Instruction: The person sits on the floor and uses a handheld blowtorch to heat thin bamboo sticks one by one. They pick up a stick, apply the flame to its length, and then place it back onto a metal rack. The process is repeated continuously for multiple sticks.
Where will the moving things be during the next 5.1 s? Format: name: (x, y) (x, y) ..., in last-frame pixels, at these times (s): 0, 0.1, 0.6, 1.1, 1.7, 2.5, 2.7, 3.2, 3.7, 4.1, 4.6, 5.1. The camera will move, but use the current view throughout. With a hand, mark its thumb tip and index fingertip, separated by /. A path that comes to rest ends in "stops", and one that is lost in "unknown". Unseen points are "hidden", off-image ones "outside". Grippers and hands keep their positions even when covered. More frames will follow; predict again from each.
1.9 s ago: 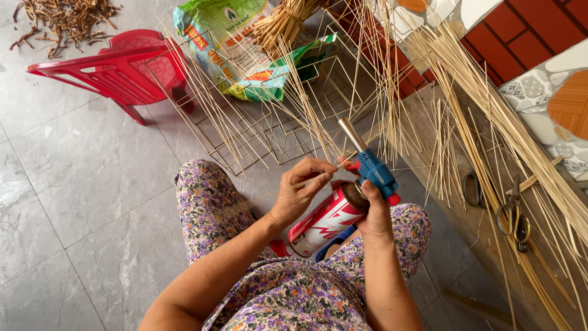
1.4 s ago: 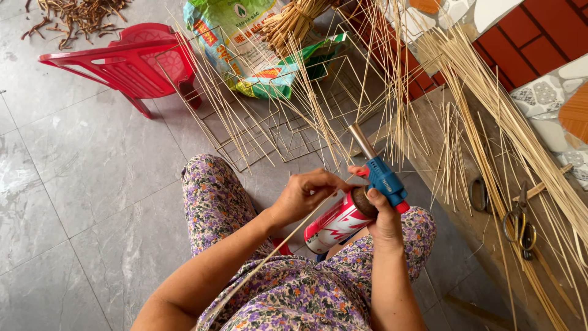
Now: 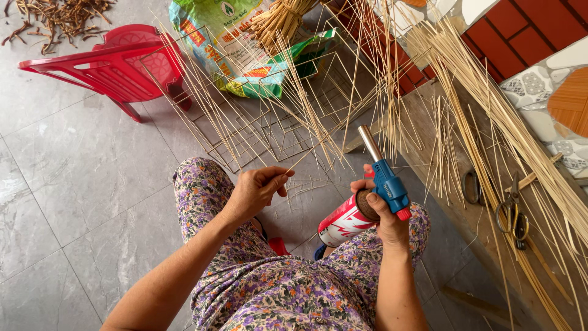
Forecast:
blue blowtorch on red gas canister: (367, 204) (365, 205) (366, 204) (364, 204) (389, 184) (378, 197) (365, 207) (377, 195) (376, 192) (388, 186) (381, 194) (360, 198)
thin bamboo stick: (326, 137) (326, 137) (326, 138) (325, 141) (326, 143) (325, 140) (324, 140) (322, 143) (321, 148) (327, 149) (264, 121) (193, 83)
left hand: (285, 176)/(292, 174) (286, 176)/(292, 174) (284, 178)/(291, 175) (283, 179)/(290, 176) (279, 183)/(286, 178) (277, 182)/(286, 179) (278, 181)/(287, 180) (276, 182)/(285, 181) (274, 185)/(283, 184) (273, 188)/(283, 186) (259, 168)/(268, 169) (211, 107)/(213, 109)
right hand: (369, 196)/(369, 167) (368, 197)/(367, 168) (368, 194)/(368, 167) (367, 193)/(366, 168) (398, 170)/(395, 147) (386, 187)/(382, 163) (369, 197)/(365, 172) (385, 185)/(381, 161) (383, 181)/(379, 159) (396, 174)/(392, 155) (392, 180)/(388, 162) (364, 185)/(361, 167)

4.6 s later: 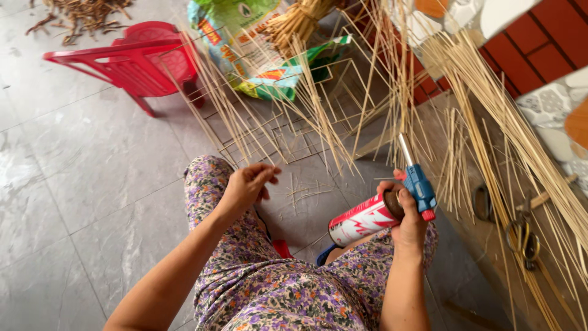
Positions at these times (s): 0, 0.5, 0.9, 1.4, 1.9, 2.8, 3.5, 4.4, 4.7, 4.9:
blue blowtorch on red gas canister: (390, 204) (369, 207) (371, 210) (366, 218) (365, 217) (361, 219) (365, 219) (393, 200) (408, 190) (417, 186)
thin bamboo stick: (278, 124) (211, 82) hidden hidden hidden hidden hidden hidden hidden hidden
thin bamboo stick: hidden hidden (214, 93) (301, 117) (300, 130) (293, 153) (325, 152) (340, 165) (347, 165) (348, 168)
left hand: (270, 170)/(278, 172) (226, 107)/(228, 109) (232, 102)/(220, 94) (326, 150)/(319, 152) (318, 154)/(317, 159) (288, 190)/(292, 192) (293, 189)/(295, 185) (294, 202)/(295, 196) stops
right hand: (403, 192)/(399, 174) (374, 194)/(372, 176) (377, 197)/(374, 180) (373, 206)/(369, 187) (372, 205)/(367, 187) (367, 208)/(362, 186) (365, 211)/(359, 187) (403, 189)/(397, 166) (418, 179)/(414, 158) (429, 175)/(424, 153)

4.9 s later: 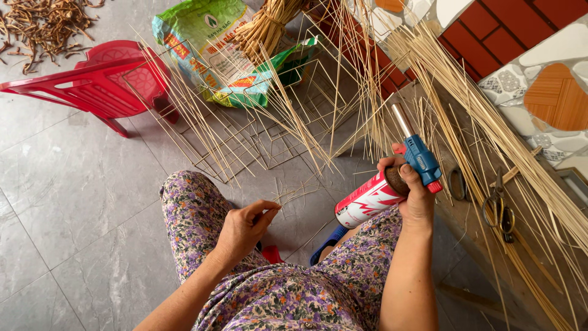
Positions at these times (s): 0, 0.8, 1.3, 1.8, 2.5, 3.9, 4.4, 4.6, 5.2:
blue blowtorch on red gas canister: (394, 179) (388, 186) (377, 193) (352, 215) (346, 217) (333, 214) (348, 213) (359, 211) (370, 206)
thin bamboo stick: (326, 168) (326, 165) (324, 161) (315, 147) (313, 144) (316, 241) (328, 246) (328, 241) (319, 178)
left hand: (274, 213)/(276, 206) (274, 212)/(276, 205) (274, 211)/(277, 206) (273, 199)/(274, 193) (274, 196)/(275, 191) (268, 143)/(270, 136) (317, 161)/(337, 145) (339, 172)/(351, 150) (315, 181)/(321, 175)
right hand: (404, 167)/(398, 146) (395, 173)/(390, 153) (384, 181)/(376, 159) (355, 208)/(347, 183) (345, 208)/(340, 184) (331, 213)/(319, 188) (358, 212)/(337, 185) (374, 208)/(350, 180) (383, 198)/(373, 169)

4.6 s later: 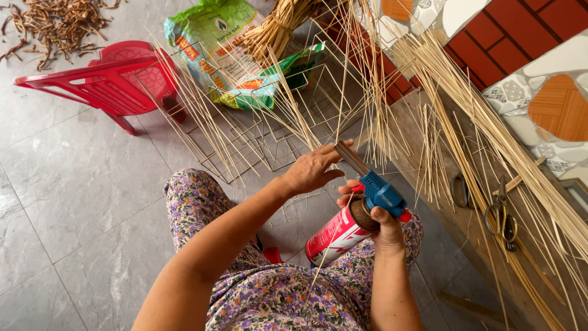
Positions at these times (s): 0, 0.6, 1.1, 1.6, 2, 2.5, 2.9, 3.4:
blue blowtorch on red gas canister: (361, 214) (372, 210) (347, 220) (370, 201) (373, 196) (351, 211) (368, 192) (347, 216)
thin bamboo stick: (329, 244) (322, 181) (291, 181) (292, 191) (290, 191) (287, 190) (287, 192) (239, 161)
left hand: (342, 175)/(354, 153) (318, 183)/(324, 178) (294, 178)/(296, 178) (292, 192)/(295, 191) (285, 195)/(288, 194) (284, 193)/(290, 195) (284, 198)/(291, 199) (240, 149)/(244, 148)
right hand: (376, 212)/(353, 184) (385, 202)/(376, 173) (347, 211)/(344, 189) (376, 188)/(371, 167) (380, 185)/(374, 164) (351, 200)/(347, 179) (374, 180)/(367, 159) (349, 205)/(342, 184)

